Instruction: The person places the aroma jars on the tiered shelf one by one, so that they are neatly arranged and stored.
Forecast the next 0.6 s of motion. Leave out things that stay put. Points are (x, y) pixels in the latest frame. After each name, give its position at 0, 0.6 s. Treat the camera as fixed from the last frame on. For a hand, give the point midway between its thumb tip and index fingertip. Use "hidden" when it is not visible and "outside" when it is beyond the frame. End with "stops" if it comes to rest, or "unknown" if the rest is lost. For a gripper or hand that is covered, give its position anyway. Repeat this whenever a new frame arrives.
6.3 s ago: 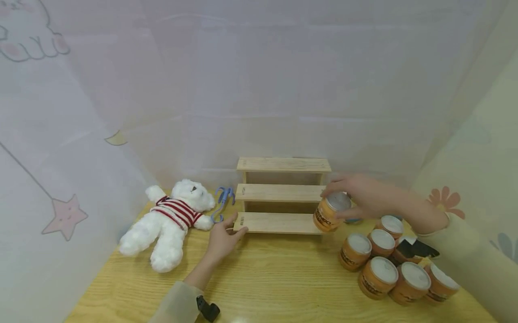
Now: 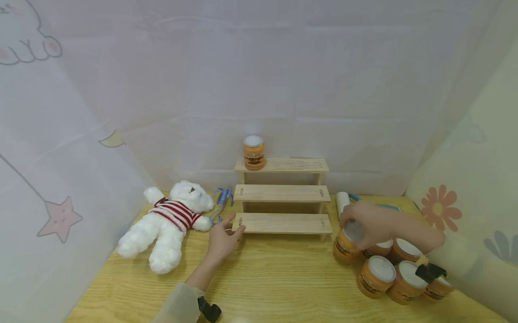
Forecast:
orange aroma jar with white lid: (348, 242) (342, 206)
right hand: (340, 236) (332, 201)

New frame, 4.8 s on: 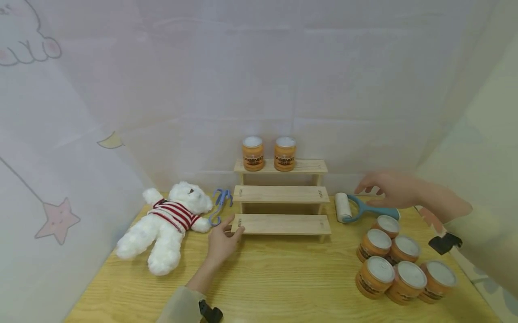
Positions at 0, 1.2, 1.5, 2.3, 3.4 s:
orange aroma jar with white lid: (374, 246) (373, 246) (372, 247) (368, 235) (342, 167)
right hand: (353, 201) (360, 238) (358, 241) (355, 226) (331, 160)

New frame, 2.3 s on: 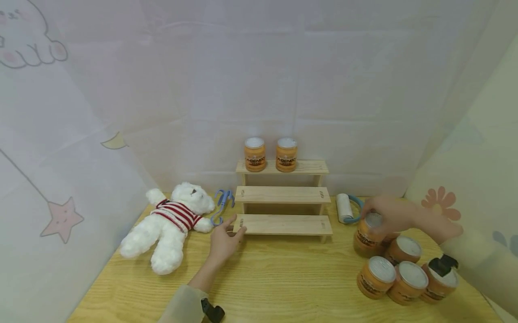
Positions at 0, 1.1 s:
orange aroma jar with white lid: (369, 235) (343, 167)
right hand: (356, 226) (332, 160)

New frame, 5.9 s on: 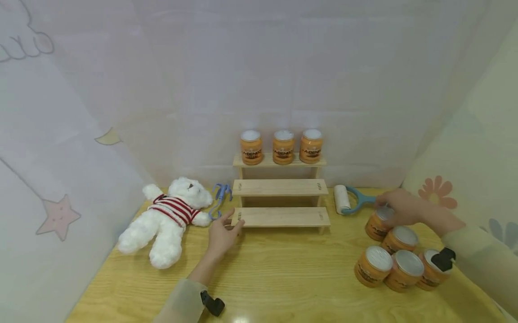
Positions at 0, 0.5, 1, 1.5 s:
orange aroma jar with white lid: (380, 223) (370, 206) (348, 190) (320, 182)
right hand: (369, 217) (359, 201) (337, 182) (310, 175)

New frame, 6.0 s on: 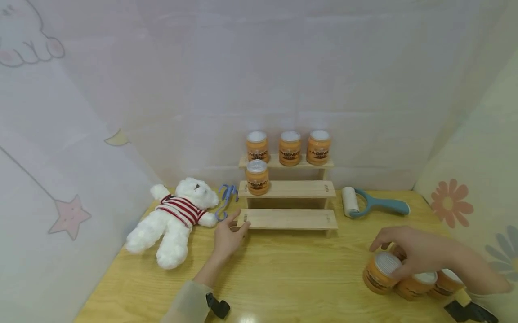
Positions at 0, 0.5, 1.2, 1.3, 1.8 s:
orange aroma jar with white lid: (381, 273) (380, 267) (361, 221) (357, 217) (325, 188)
right hand: (371, 263) (372, 262) (354, 218) (349, 213) (319, 183)

